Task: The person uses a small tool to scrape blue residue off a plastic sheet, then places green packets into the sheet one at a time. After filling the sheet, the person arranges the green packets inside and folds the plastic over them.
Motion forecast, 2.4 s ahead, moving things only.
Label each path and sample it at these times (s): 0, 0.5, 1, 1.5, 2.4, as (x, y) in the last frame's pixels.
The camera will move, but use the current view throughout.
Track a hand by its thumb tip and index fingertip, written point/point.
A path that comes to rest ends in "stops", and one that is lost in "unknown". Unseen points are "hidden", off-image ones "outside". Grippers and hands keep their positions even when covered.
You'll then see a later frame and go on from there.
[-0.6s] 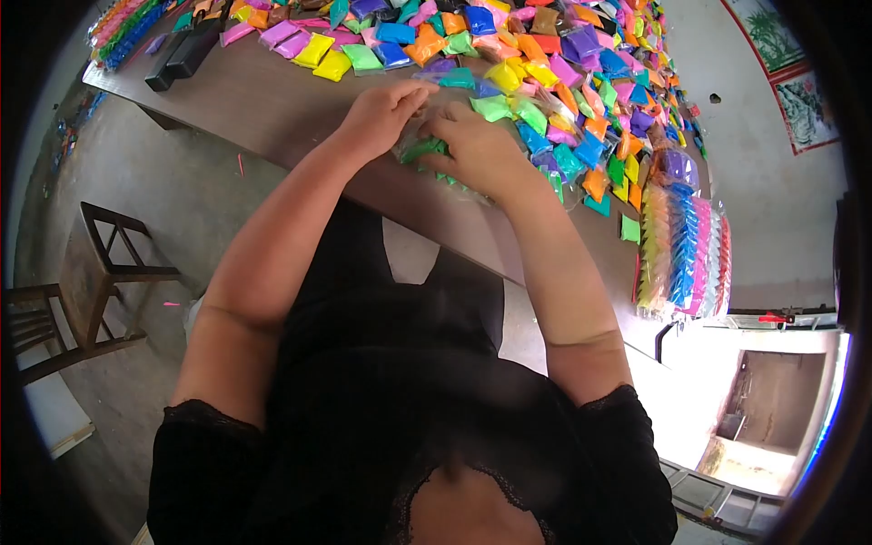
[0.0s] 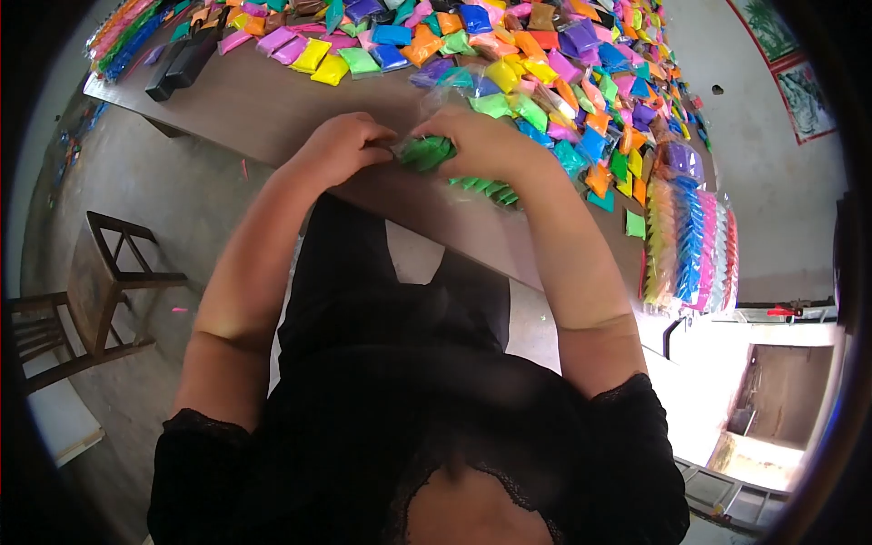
clear plastic sheet filled with green packets: (461, 173) (463, 175) (470, 178) (502, 171) (500, 182)
left hand: (384, 153)/(391, 132) (387, 153)/(391, 148) (393, 165)/(410, 119) (437, 171)/(434, 82) (445, 191)/(449, 97)
right hand: (444, 176)/(419, 136) (442, 183)/(412, 151) (453, 186)/(428, 145) (636, 188)/(655, 149) (532, 229)/(572, 178)

